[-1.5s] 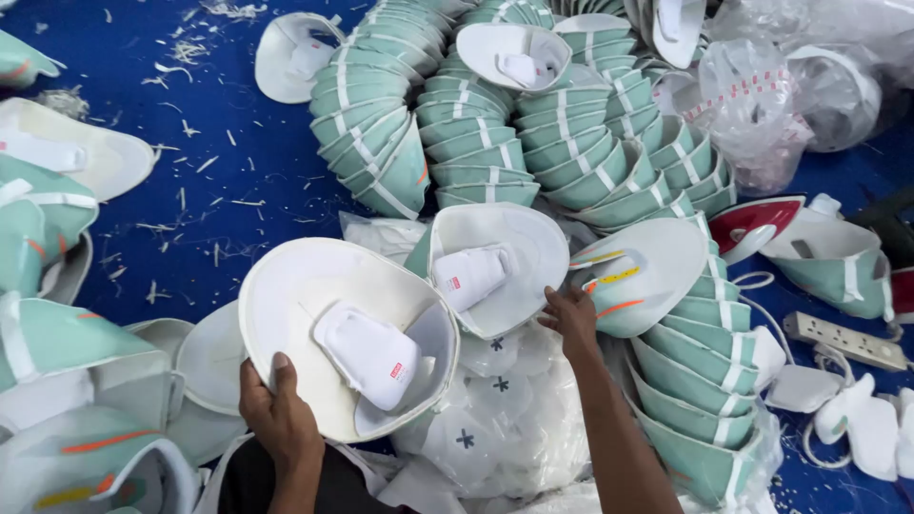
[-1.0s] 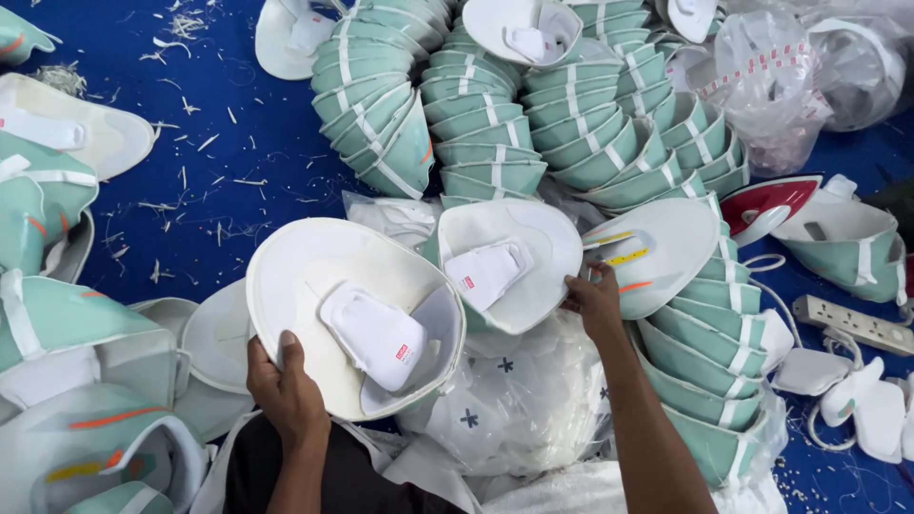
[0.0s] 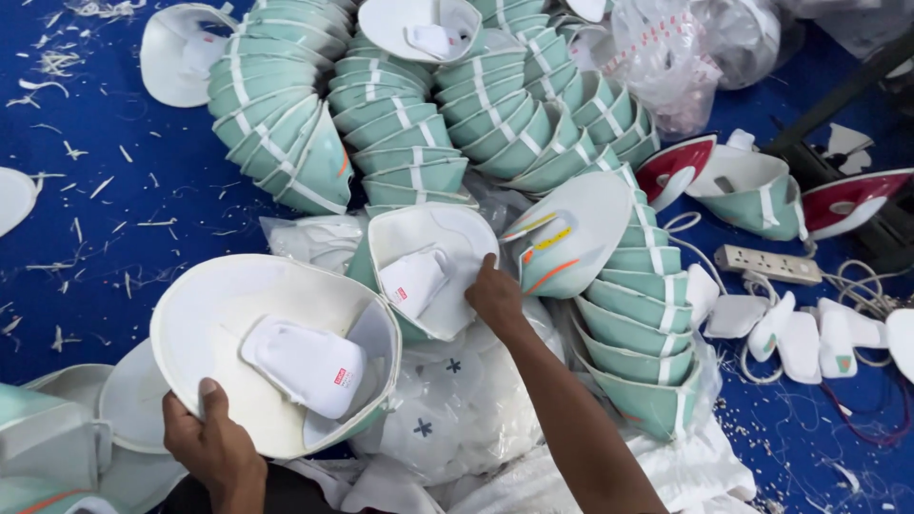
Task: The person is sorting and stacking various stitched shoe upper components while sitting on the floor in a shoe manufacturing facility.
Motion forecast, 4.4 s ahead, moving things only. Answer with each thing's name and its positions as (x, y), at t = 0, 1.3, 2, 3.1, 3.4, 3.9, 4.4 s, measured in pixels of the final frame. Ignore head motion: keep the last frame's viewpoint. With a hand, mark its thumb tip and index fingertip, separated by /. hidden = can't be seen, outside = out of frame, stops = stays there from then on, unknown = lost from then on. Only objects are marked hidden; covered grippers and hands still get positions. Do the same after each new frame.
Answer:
mint and white shoe upper with cream lining: (278, 354) (295, 343) (300, 341) (299, 339) (299, 337) (289, 337) (326, 321)
mint and white shoe upper with orange stripes: (571, 234) (467, 255) (475, 257) (471, 257) (475, 257) (489, 245) (508, 271)
left hand: (211, 382)/(208, 374) (219, 369)/(224, 364) (224, 368)/(220, 355) (222, 364)/(227, 354) (224, 362)/(225, 352) (215, 362)/(216, 360) (249, 347)/(252, 336)
right hand: (473, 289)/(492, 259) (459, 296)/(455, 274) (429, 247)/(461, 209) (457, 278)/(472, 232) (463, 326)/(480, 260) (506, 295)/(485, 265) (507, 316)/(491, 286)

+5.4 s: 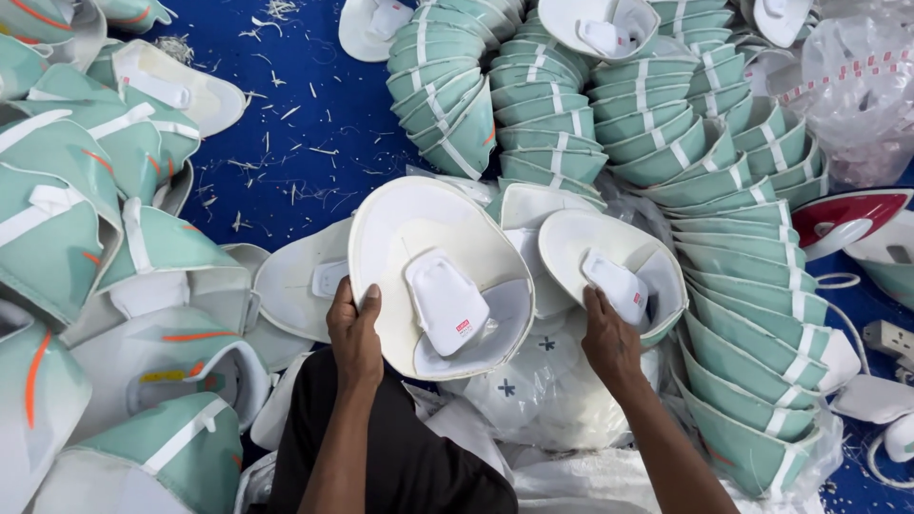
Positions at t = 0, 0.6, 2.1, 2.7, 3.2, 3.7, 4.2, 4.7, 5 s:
mint and white shoe upper with cream lining: (441, 278) (425, 277) (420, 296) (427, 294) (435, 303) (435, 305) (436, 304) (432, 364) (447, 376)
mint and white shoe upper with orange stripes: (613, 276) (607, 266) (790, 196) (827, 235) stops
mint and white shoe upper with orange stripes: (526, 228) (526, 228) (526, 228) (556, 241) (546, 240) (534, 250) (517, 227) (422, 275) (434, 263)
left hand: (375, 288)/(379, 271) (358, 290)/(359, 271) (345, 297)/(343, 281) (352, 295)/(350, 281) (358, 295)/(359, 280) (359, 296)/(359, 281) (362, 294)/(358, 279) (373, 281)/(369, 271) (391, 285)/(375, 267)
right hand: (601, 320)/(591, 287) (596, 325)/(598, 303) (734, 244)/(738, 223) (612, 260)/(604, 261) (605, 261)/(594, 253) (596, 265)/(584, 253) (573, 227)/(573, 209) (471, 346)/(439, 326) (425, 370)/(414, 313)

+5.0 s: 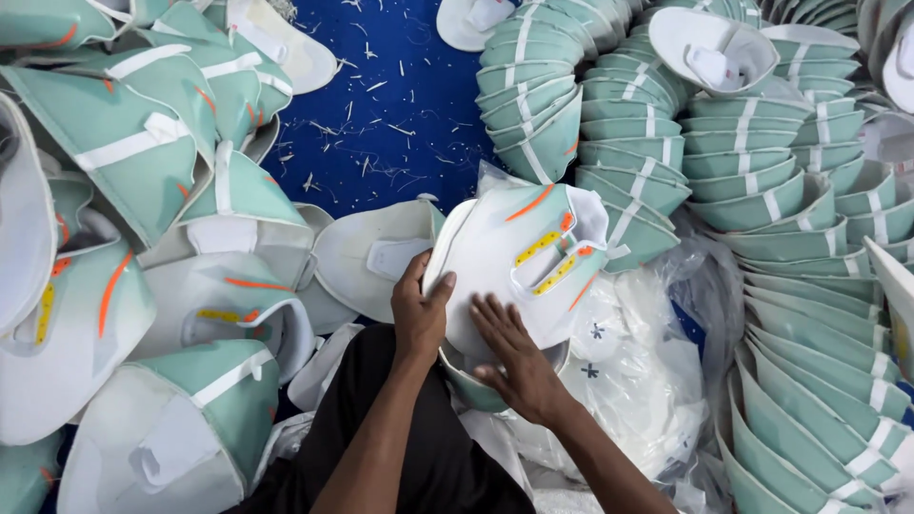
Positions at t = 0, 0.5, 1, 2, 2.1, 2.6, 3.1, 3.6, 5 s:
mint and white shoe upper with cream lining: (486, 378) (496, 385) (495, 396) (507, 302) (508, 306) (506, 312) (507, 314) (505, 319) (506, 283)
mint and white shoe upper with orange stripes: (521, 268) (507, 285) (533, 294) (694, 328) stops
left hand: (452, 275)/(439, 252) (457, 287)/(451, 260) (453, 288)/(441, 266) (435, 274)/(439, 258) (437, 278)/(441, 259) (430, 277)/(439, 254) (434, 282)/(438, 255) (436, 285)/(442, 260) (415, 266)/(410, 244)
right hand: (469, 367)/(470, 308) (549, 260)/(561, 239) (579, 324)/(605, 284) (632, 351)/(641, 330) (596, 348)/(598, 324) (565, 352)/(565, 331) (557, 361)/(566, 336) (577, 300)/(581, 276) (549, 400)/(522, 384)

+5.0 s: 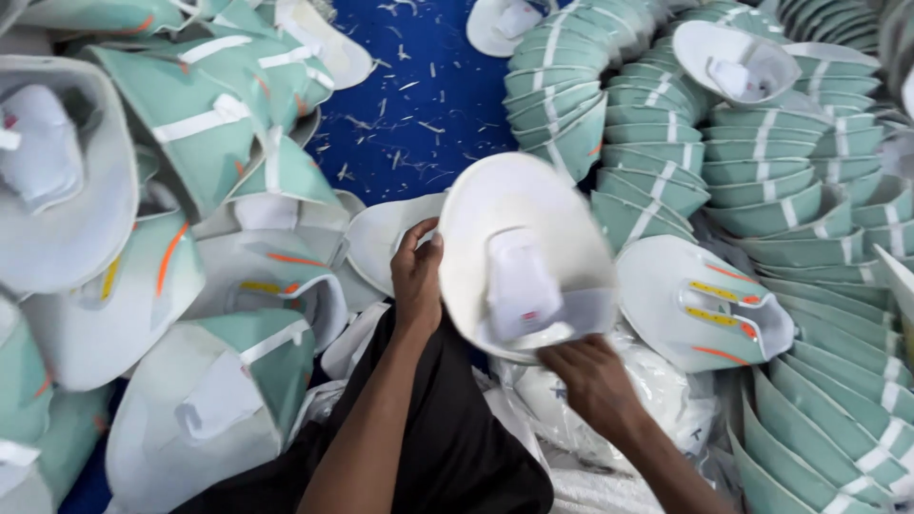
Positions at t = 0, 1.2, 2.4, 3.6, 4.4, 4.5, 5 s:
mint and white shoe upper with white tongue: (393, 240) (439, 263) (227, 312) (277, 355) stops
left hand: (442, 241)/(437, 223) (189, 435)/(188, 428) (187, 361)/(169, 339) (169, 378)/(131, 343) (171, 364)/(142, 337) (181, 371)/(140, 332) (183, 364)/(150, 337)
right hand: (565, 369)/(540, 354) (487, 278)/(488, 269) (302, 338)/(293, 300) (345, 271)/(318, 237) (338, 267)/(325, 248) (334, 262)/(326, 244) (323, 266)/(315, 250)

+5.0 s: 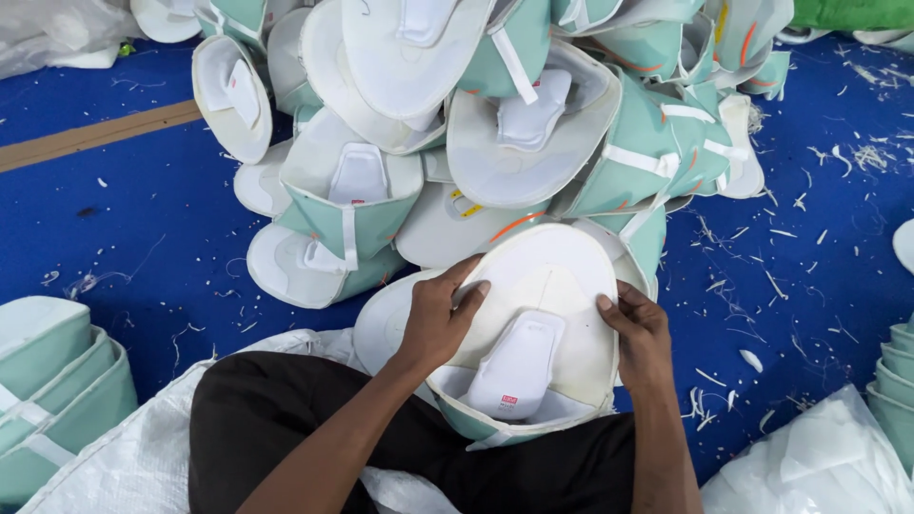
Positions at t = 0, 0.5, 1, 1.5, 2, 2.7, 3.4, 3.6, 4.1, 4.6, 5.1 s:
mint and white shoe upper with white tongue: (528, 334) (529, 339) (517, 352) (513, 358) (513, 351) (506, 344) (506, 343) (505, 342) (504, 345) stops
left hand: (485, 287)/(480, 256) (488, 274)/(485, 278) (492, 278)/(481, 292) (507, 292)/(483, 308) (502, 270)/(488, 286) (452, 308)/(467, 274) (462, 305)/(461, 266) (459, 308)/(454, 262) (449, 291)/(451, 282) (471, 253)/(453, 282) (469, 261)/(455, 287)
right hand: (600, 300)/(599, 283) (605, 308)/(601, 286) (563, 318)/(596, 270) (578, 317)/(572, 287) (590, 316)/(584, 275) (592, 324)/(584, 283) (589, 321)/(585, 289) (590, 319)/(587, 294) (594, 320)/(591, 297) (591, 323)/(588, 305) (588, 327)/(582, 313)

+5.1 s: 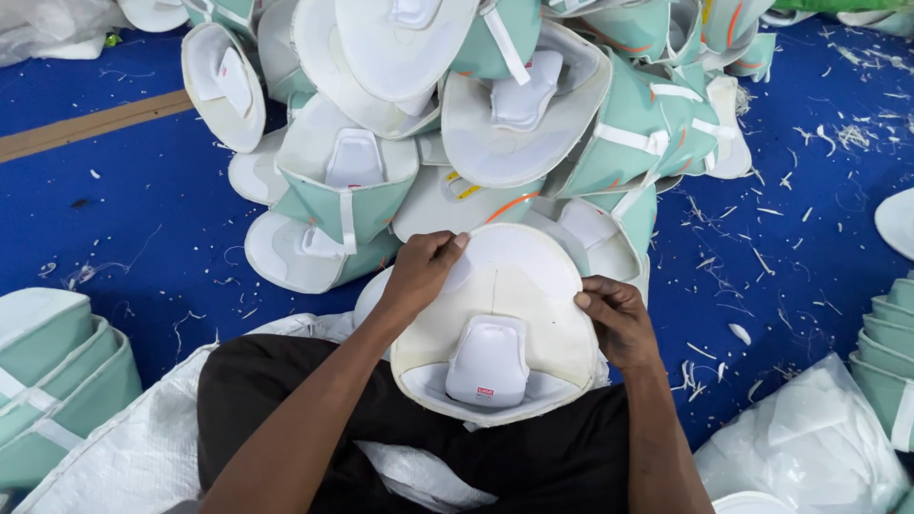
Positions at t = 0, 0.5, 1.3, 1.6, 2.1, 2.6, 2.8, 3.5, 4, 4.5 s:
mint and white shoe upper with white tongue: (496, 324) (505, 312) (499, 338) (498, 319) (480, 268) (488, 271) (498, 254) (487, 292) (486, 317) (478, 275)
left hand: (464, 237)/(451, 264) (479, 300)/(462, 221) (483, 309)/(475, 274) (484, 303)/(444, 228) (419, 264)/(410, 241) (366, 262)/(359, 267) (385, 297)/(370, 284) (459, 285)/(478, 260) (388, 302)/(428, 286) (411, 295)/(421, 282)
right hand: (582, 299)/(576, 286) (558, 295)/(591, 239) (534, 330)/(556, 297) (544, 317)/(574, 260) (574, 321)/(567, 287) (581, 286)/(559, 298) (595, 282)/(565, 289) (590, 288)/(548, 272) (578, 312)/(570, 269) (578, 326)/(565, 280)

